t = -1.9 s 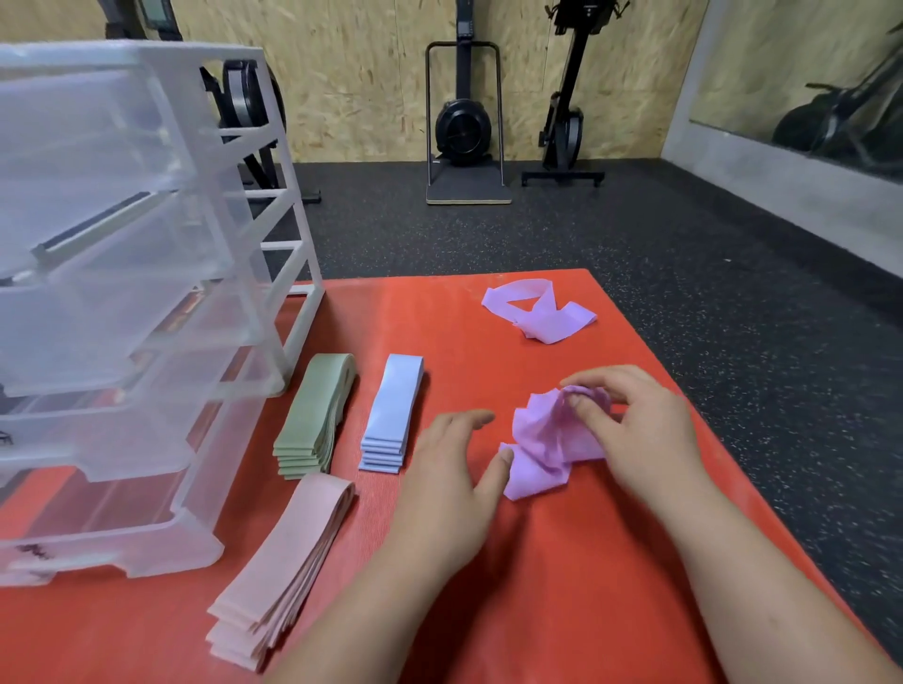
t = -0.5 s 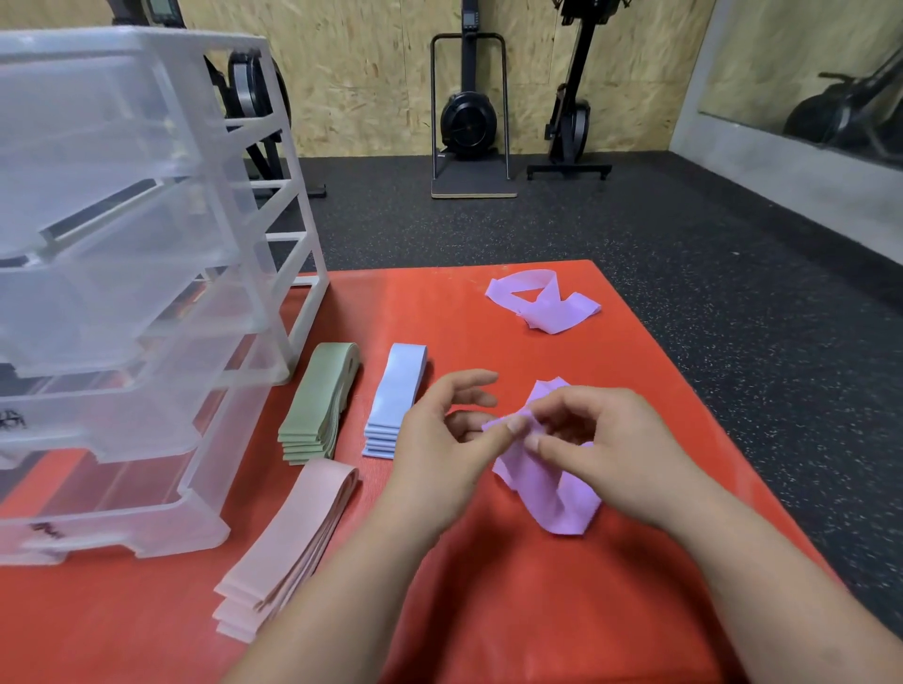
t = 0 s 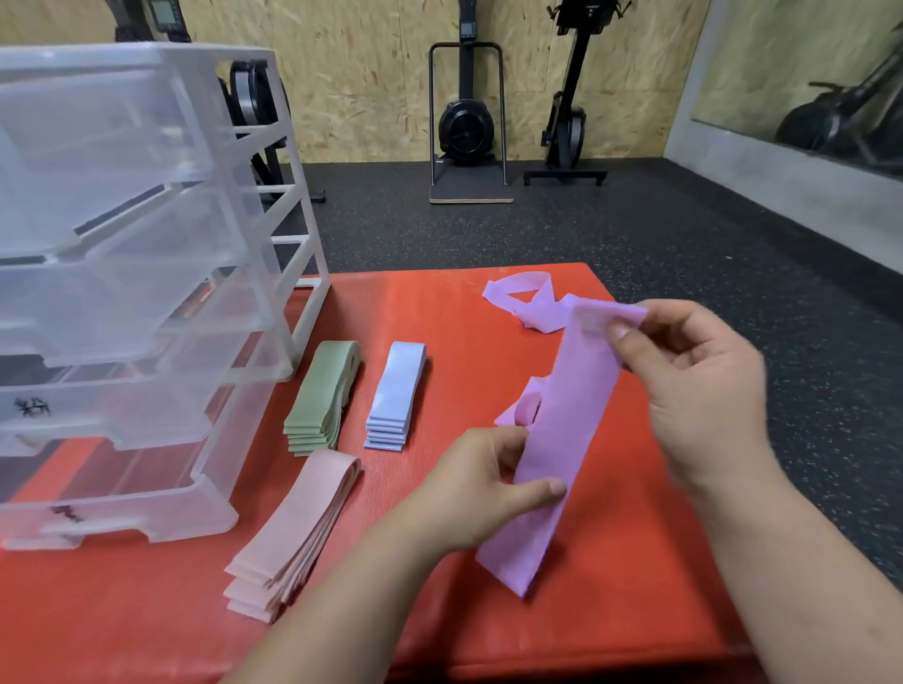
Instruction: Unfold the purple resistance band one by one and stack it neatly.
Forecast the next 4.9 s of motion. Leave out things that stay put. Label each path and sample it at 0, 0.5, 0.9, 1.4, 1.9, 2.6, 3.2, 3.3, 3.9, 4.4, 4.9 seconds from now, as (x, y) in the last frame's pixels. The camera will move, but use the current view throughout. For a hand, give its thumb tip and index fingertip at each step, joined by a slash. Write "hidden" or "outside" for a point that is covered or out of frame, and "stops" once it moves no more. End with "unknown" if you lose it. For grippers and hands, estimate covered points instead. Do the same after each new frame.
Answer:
purple resistance band: (562, 437) (571, 469) (551, 516) (553, 541) stops
purple resistance band: (525, 405) (525, 405) (525, 405) (525, 405) (528, 426) (543, 393) (545, 432) (541, 424) (557, 401) (529, 448) (554, 419)
left hand: (558, 483)/(543, 479) (462, 493)/(459, 465) (431, 512)/(434, 479) (454, 492)/(461, 452) (510, 469)/(508, 426) (464, 419)/(477, 407) (495, 461)/(494, 423) (505, 452)/(502, 419) (512, 422)/(518, 420) (508, 419)/(516, 407) (490, 378)/(492, 359)
right hand: (614, 329)/(626, 317) (688, 469)/(692, 431) (678, 532)/(667, 493) (616, 491)/(615, 452) (527, 433)/(501, 407) (605, 359)/(620, 346) (601, 430)/(597, 431) (595, 397)/(591, 398) (613, 361)/(611, 345) (539, 421)/(538, 413) (561, 368)/(569, 367)

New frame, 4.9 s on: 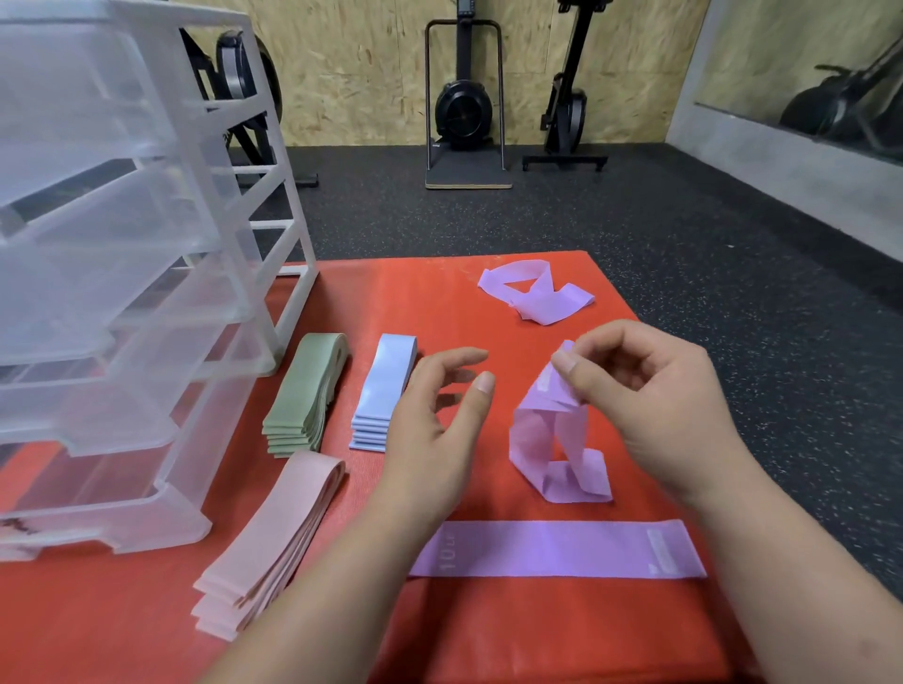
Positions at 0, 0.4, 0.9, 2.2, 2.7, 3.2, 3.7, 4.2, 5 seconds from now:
purple resistance band: (553, 426) (537, 428) (586, 394) (557, 481) (542, 540) (543, 541) (541, 542) (542, 545) (547, 548)
left hand: (483, 378)/(485, 356) (521, 414)/(531, 391) (498, 462)/(477, 467) (422, 461)/(411, 473) (408, 503)/(405, 490) (414, 505)/(407, 484) (417, 572)/(428, 495) (420, 583)/(425, 511) (507, 456)/(492, 419)
right hand: (561, 368)/(570, 367) (563, 373)/(569, 317) (688, 334)/(714, 302) (700, 491)/(701, 467) (680, 549)/(675, 513) (681, 558)/(675, 522) (685, 600)/(653, 511) (688, 599)/(656, 518) (512, 368)/(523, 332)

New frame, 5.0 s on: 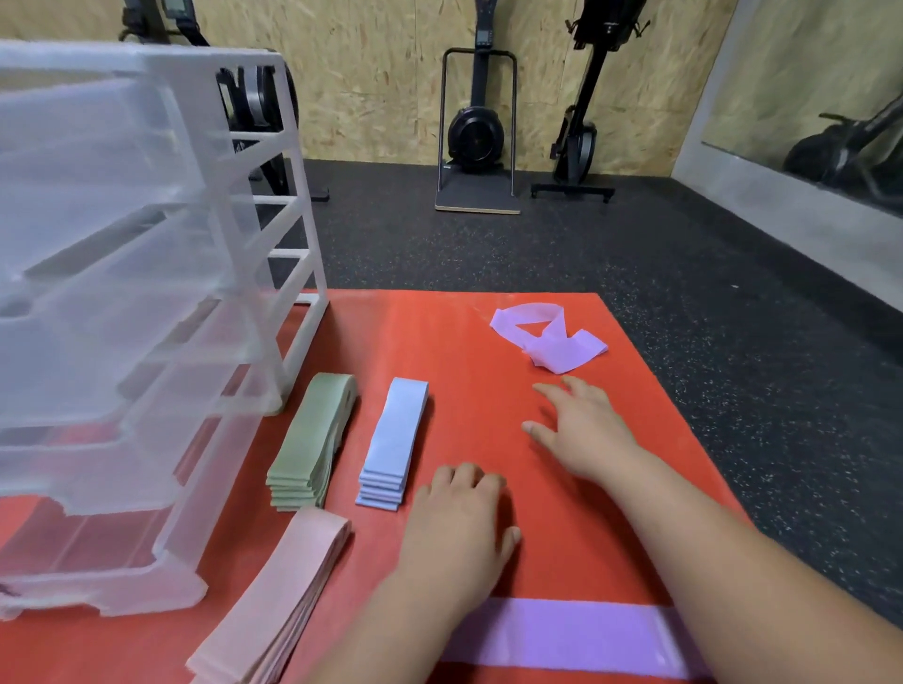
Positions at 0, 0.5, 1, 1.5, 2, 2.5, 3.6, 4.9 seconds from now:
purple resistance band: (576, 351) (567, 352) (554, 457) (531, 498) (535, 485) (605, 458) (572, 592) (558, 628)
left hand: (519, 523)/(503, 480) (505, 487)/(492, 466) (520, 457)/(501, 411) (518, 455)/(515, 417) (532, 461)/(525, 422) (548, 528)/(534, 527) (428, 565)/(418, 541) (420, 663)/(448, 572)
right hand: (525, 423)/(536, 384) (531, 386)/(542, 374) (582, 418)/(587, 377) (547, 494)/(542, 431) (564, 459)/(566, 421) (679, 405)/(692, 373) (738, 603)/(734, 574) outside/(664, 593)

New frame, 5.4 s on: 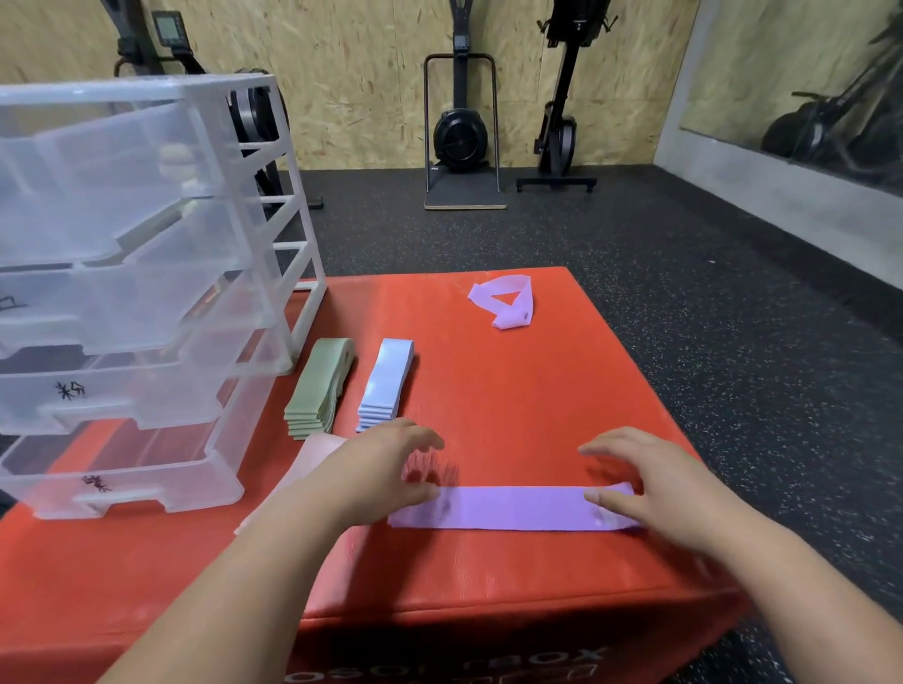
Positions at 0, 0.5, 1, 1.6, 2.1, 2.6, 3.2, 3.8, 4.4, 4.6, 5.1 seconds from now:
purple resistance band: (505, 299) (505, 299) (505, 299) (530, 404) (523, 399) (500, 409) (529, 398) (530, 400) (527, 387) (520, 394) (551, 371)
left hand: (438, 484)/(444, 440) (490, 436)/(484, 386) (476, 430)/(470, 388) (481, 416)/(476, 377) (494, 373)/(495, 355) (482, 364)/(479, 345) (472, 354)/(472, 339) (509, 353)/(512, 327) (514, 381)/(507, 383) (507, 375)/(506, 378) (515, 418)/(491, 409)
right hand: (587, 498)/(578, 454) (503, 372)/(505, 342) (491, 340)/(499, 321) (543, 366)/(549, 326) (530, 372)/(530, 332) (501, 406)/(498, 373) (566, 342)/(554, 321) (521, 354)/(514, 308) (520, 341)/(522, 324) (530, 344)/(525, 336) (560, 293)/(567, 289)

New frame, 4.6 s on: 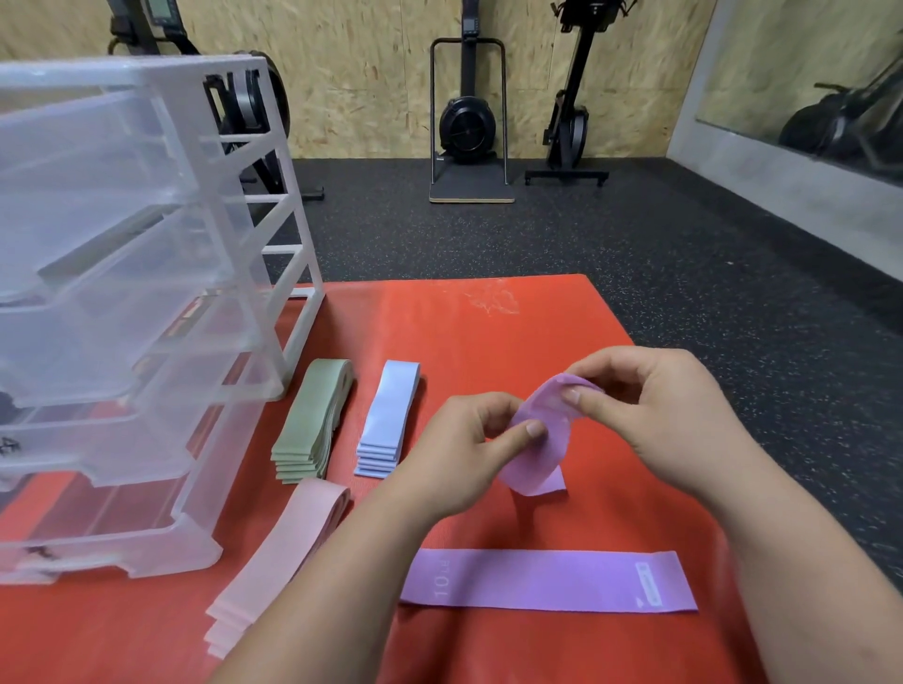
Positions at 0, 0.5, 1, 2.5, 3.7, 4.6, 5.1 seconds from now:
purple resistance band: (543, 434) (580, 409) (572, 468) (543, 552) (542, 567) (561, 566) (562, 568)
left hand: (536, 427)/(535, 431) (544, 479)/(514, 463) (470, 457)/(471, 450) (403, 520)/(407, 503) (434, 599)/(448, 538) (481, 599)/(494, 567) (478, 602)/(492, 577)
right hand: (567, 397)/(563, 388) (610, 338)/(618, 333) (664, 415)/(671, 411) (678, 556)/(687, 539) (658, 615)/(637, 560) (665, 576)/(673, 548) (673, 592)/(677, 579)

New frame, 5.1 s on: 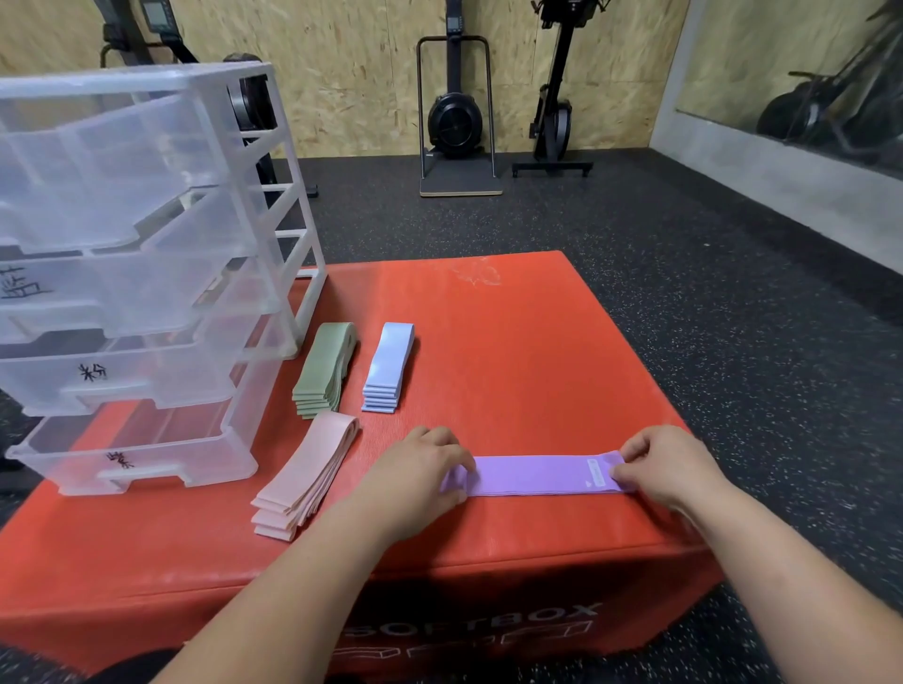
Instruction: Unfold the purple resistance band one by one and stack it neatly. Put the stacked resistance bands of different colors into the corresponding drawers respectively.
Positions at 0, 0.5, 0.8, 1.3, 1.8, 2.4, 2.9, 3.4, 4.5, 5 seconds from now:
purple resistance band: (533, 474) (537, 468) (531, 474) (512, 473) (481, 457) (439, 473) (451, 477) (438, 461) (409, 477) (394, 503)
left hand: (464, 491)/(475, 474) (475, 483)/(477, 469) (529, 430)/(533, 435) (521, 448)/(519, 443) (451, 423)/(459, 421) (382, 457)/(379, 440) (396, 471)/(409, 468) (410, 475)/(427, 431) (385, 474)/(387, 446) (303, 449)/(288, 403)
right hand: (618, 480)/(621, 470) (626, 464)/(621, 433) (572, 447)/(571, 417) (519, 482)/(524, 419) (505, 493)/(501, 411) (484, 497)/(472, 443) (479, 471)/(473, 466) (468, 448)/(458, 417) (433, 441)/(430, 412) (372, 448)/(379, 389)

